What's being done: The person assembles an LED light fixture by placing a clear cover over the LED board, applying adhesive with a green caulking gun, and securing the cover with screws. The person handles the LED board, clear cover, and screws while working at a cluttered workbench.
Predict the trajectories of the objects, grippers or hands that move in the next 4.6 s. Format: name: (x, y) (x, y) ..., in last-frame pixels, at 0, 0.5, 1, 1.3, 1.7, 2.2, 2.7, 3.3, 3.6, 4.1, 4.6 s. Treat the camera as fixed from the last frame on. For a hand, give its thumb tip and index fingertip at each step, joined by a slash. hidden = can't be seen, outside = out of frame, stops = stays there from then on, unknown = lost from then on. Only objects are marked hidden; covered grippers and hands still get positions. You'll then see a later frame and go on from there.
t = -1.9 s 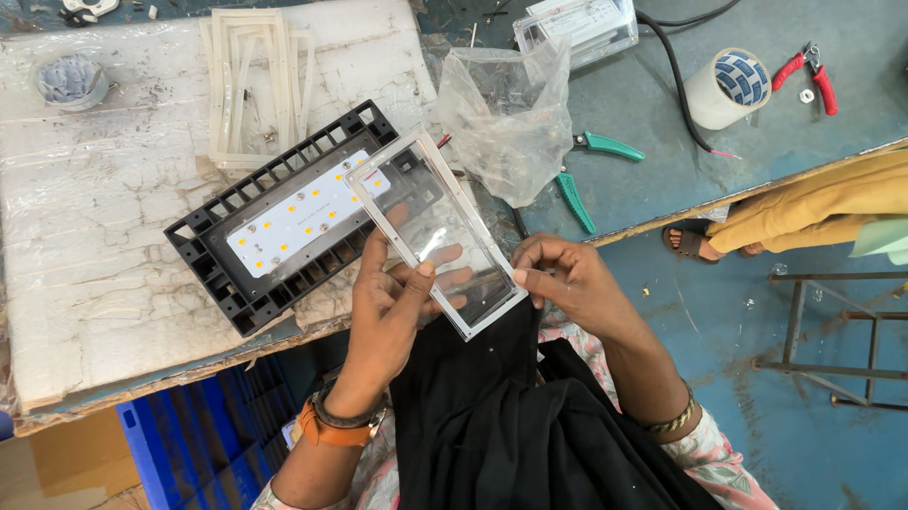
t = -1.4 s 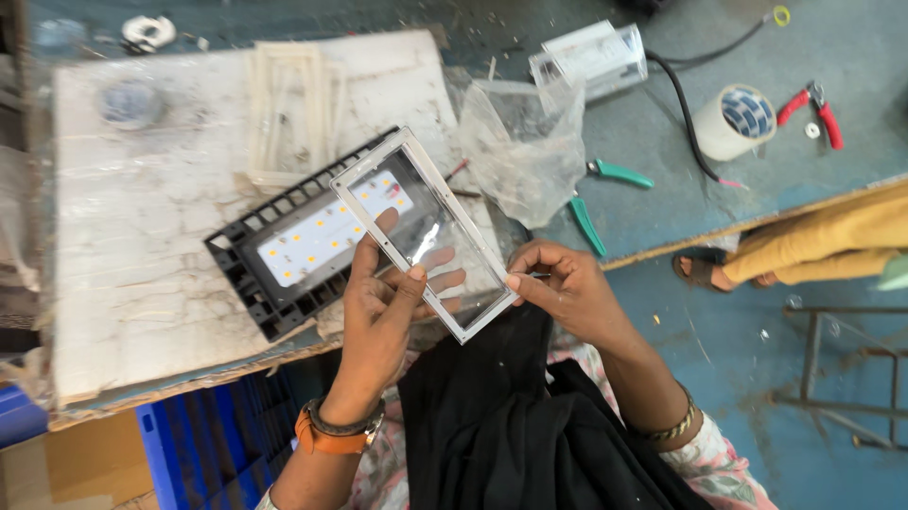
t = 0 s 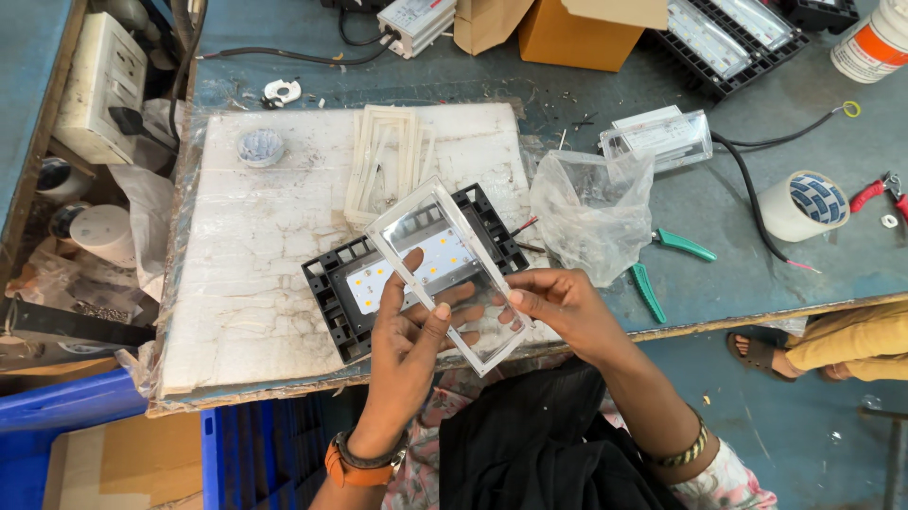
clear plastic cover with gasket: (451, 276) (427, 270) (432, 282) (445, 288) (452, 282) (461, 271) (457, 270) (466, 272) (466, 277) (397, 258) (384, 228)
left hand: (445, 309)/(418, 255) (416, 297)/(387, 244) (421, 308)/(393, 254) (436, 317)/(412, 260) (450, 326)/(416, 264) (464, 358)/(440, 297) (471, 361)/(466, 323) (475, 361)/(472, 319) (430, 321)/(459, 306) (351, 310)/(378, 261) (365, 292)/(349, 244)
right hand: (511, 296)/(496, 289) (485, 277)/(473, 276) (475, 286)/(462, 286) (476, 272)/(467, 285) (485, 272)/(470, 275) (495, 271)/(480, 269) (496, 273)/(484, 270) (501, 271)/(486, 268) (495, 268)/(477, 272) (525, 253)/(499, 237) (528, 211)/(521, 191)

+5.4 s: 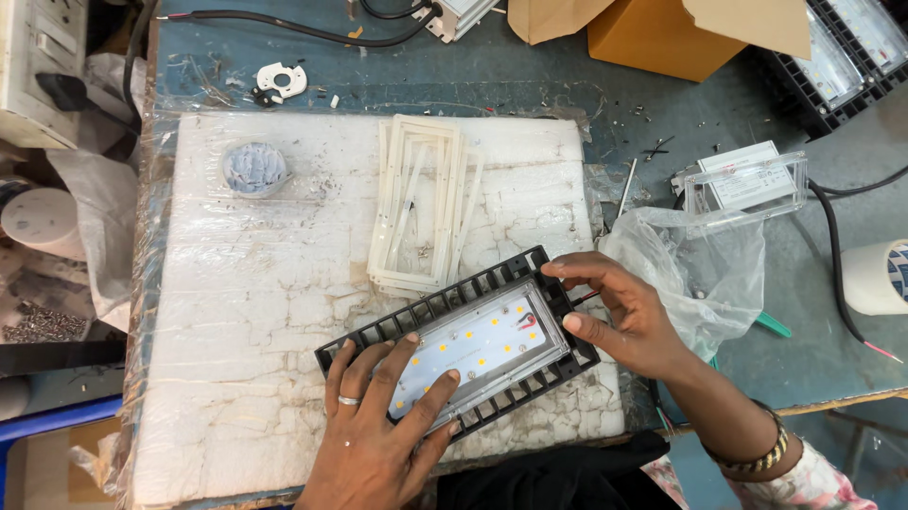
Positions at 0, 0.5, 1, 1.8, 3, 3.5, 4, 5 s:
clear plastic cover with gasket: (464, 354) (469, 360) (470, 359) (470, 369) (449, 388) stops
black light housing with LED board: (458, 356) (463, 360) (463, 361) (469, 372) (453, 401) stops
green electric screwdriver: hidden hidden hidden hidden hidden hidden (642, 128) (880, 299)
left hand: (452, 430)/(453, 380) (453, 431)/(448, 383) (435, 426)/(441, 390) (411, 485)/(391, 376) (403, 277)/(408, 266) (417, 255)/(428, 253) (437, 246)/(422, 234) (532, 356)/(509, 343)
right hand: (568, 322)/(556, 273) (557, 345)/(550, 289) (571, 349)/(564, 284) (583, 341)/(587, 277) (838, 19)/outside unknown

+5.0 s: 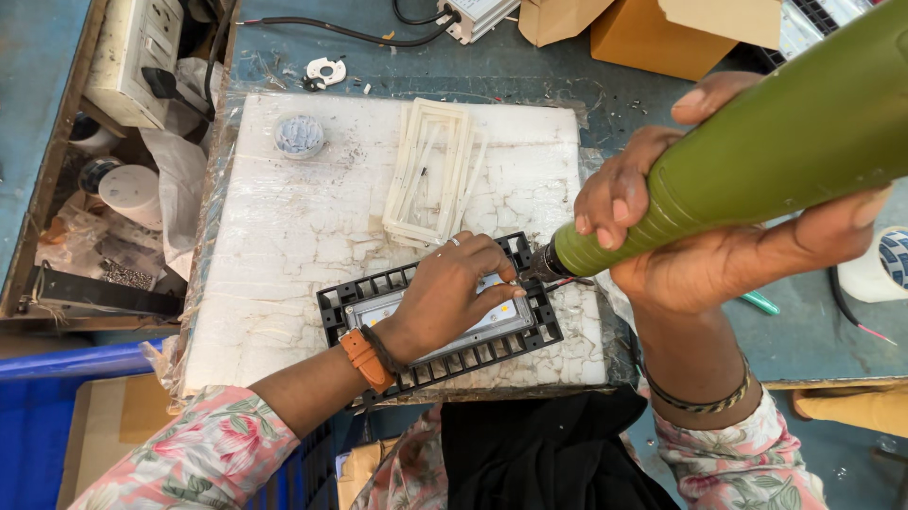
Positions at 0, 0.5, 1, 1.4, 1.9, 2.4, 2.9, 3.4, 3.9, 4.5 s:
black light housing with LED board: (440, 319) (440, 319) (440, 319) (440, 319) (440, 319) (440, 319) (443, 320) (454, 330) stops
green electric screwdriver: (738, 163) (721, 166) (682, 106) (632, 119) (648, 133) (622, 130) (642, 130) (659, 119) (714, 97) (786, 117)
left hand: (522, 297)/(502, 285) (513, 281)/(503, 273) (522, 309)/(505, 261) (527, 310)/(499, 214) (524, 312)/(498, 223) (521, 315)/(498, 231) (493, 337)/(463, 268) (497, 333)/(466, 268) (505, 251)/(503, 250) (503, 251)/(495, 248)
right hand: outside/(686, 146) (824, 245)/(656, 156) (724, 188)/(591, 120) (666, 192)/(543, 134) (679, 217)/(544, 157) (648, 198)/(536, 141) (680, 201)/(556, 133) (710, 181)/(571, 122) (837, 104)/(651, 54) outside/(726, 57)

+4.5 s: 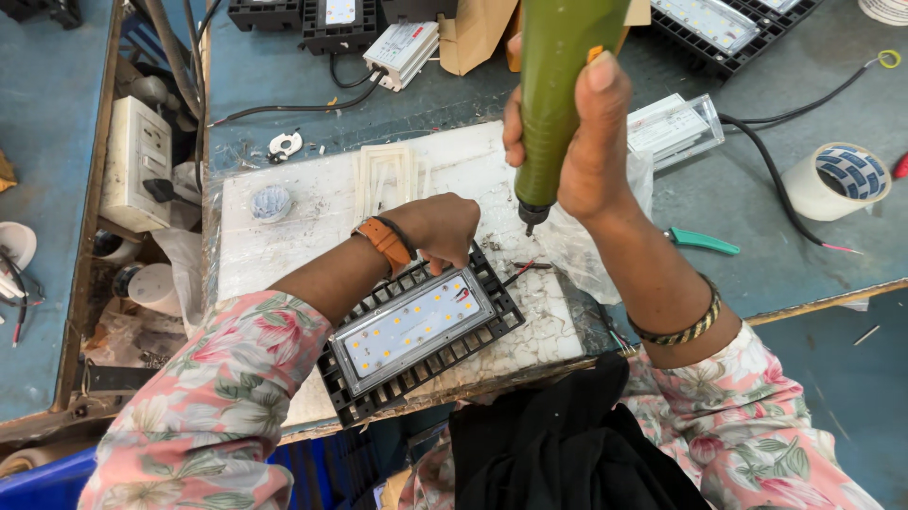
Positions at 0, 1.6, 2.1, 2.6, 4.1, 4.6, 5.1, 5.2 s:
clear plastic cover with gasket: (413, 330) (413, 330) (429, 336) (418, 310) (283, 314) (290, 343) (267, 307) (260, 311)
green electric screwdriver: (560, 85) (584, 142) (607, 135) (623, 130) (608, 158) (612, 104) (615, 127) (612, 143)
left hand: (454, 260)/(446, 259) (395, 196)/(390, 186) (440, 382)/(410, 328) (440, 319)/(398, 290) (284, 277)/(226, 269) (243, 333)/(278, 291) (211, 372)/(201, 304) (225, 375)/(204, 307)
right hand: (616, 77)/(521, 54) (638, 105)/(567, 115) unknown

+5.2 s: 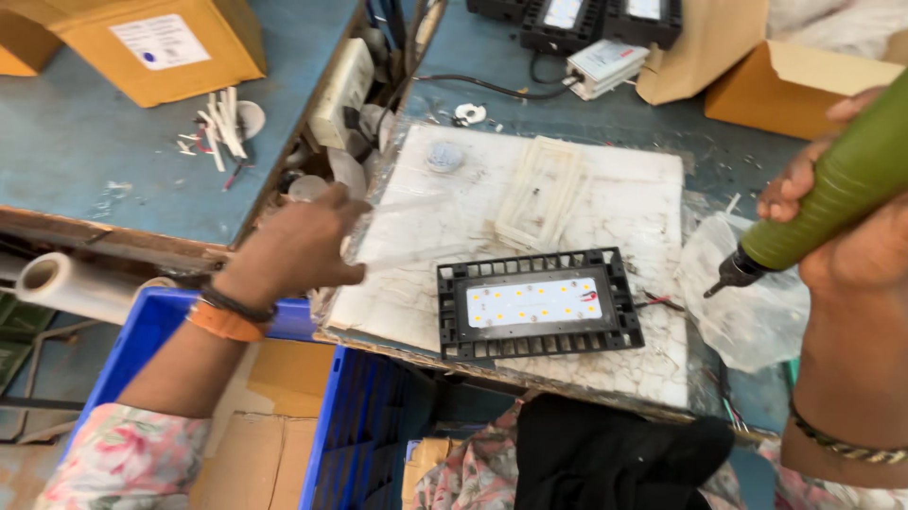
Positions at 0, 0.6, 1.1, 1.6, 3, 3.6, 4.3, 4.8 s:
clear plastic cover with gasket: (407, 232) (511, 292) (536, 296) (539, 300) (566, 303) (520, 351) (510, 343) (527, 305)
green electric screwdriver: (830, 187) (839, 151) (834, 181) (822, 184) hidden hidden hidden hidden
left hand: (361, 273)/(367, 212) (483, 337)/(475, 277) (495, 335)/(498, 269) (496, 335)/(510, 276) (540, 336)/(549, 269) (512, 313)/(503, 325) (522, 381)/(528, 286) (519, 337)/(523, 267)
right hand: outside/(826, 149) outside/(788, 151) outside/(815, 156) outside/(823, 148) (631, 345)/(617, 323) (591, 379)/(579, 360) (584, 373)/(574, 368) (587, 375)/(575, 354)

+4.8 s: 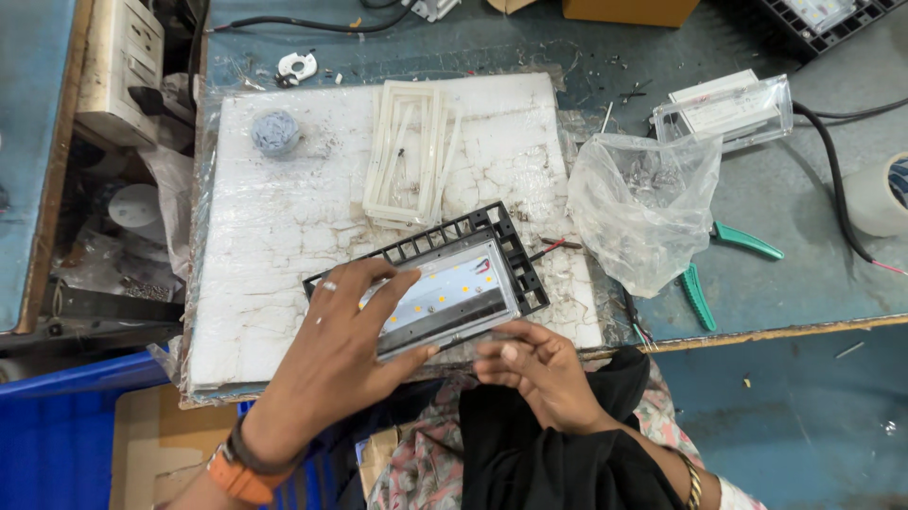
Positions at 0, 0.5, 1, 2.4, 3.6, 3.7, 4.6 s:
left hand: (426, 354)/(408, 275) (437, 322)/(430, 252) (437, 320)/(431, 254) (438, 326)/(421, 255) (432, 327)/(419, 263) (434, 326)/(420, 265) (426, 331)/(423, 270)
right hand: (512, 350)/(497, 329) (551, 365)/(542, 353) (555, 364)/(545, 352) (514, 291)/(519, 279) (519, 286)/(526, 276) (520, 285)/(527, 275) (529, 266)/(534, 259)

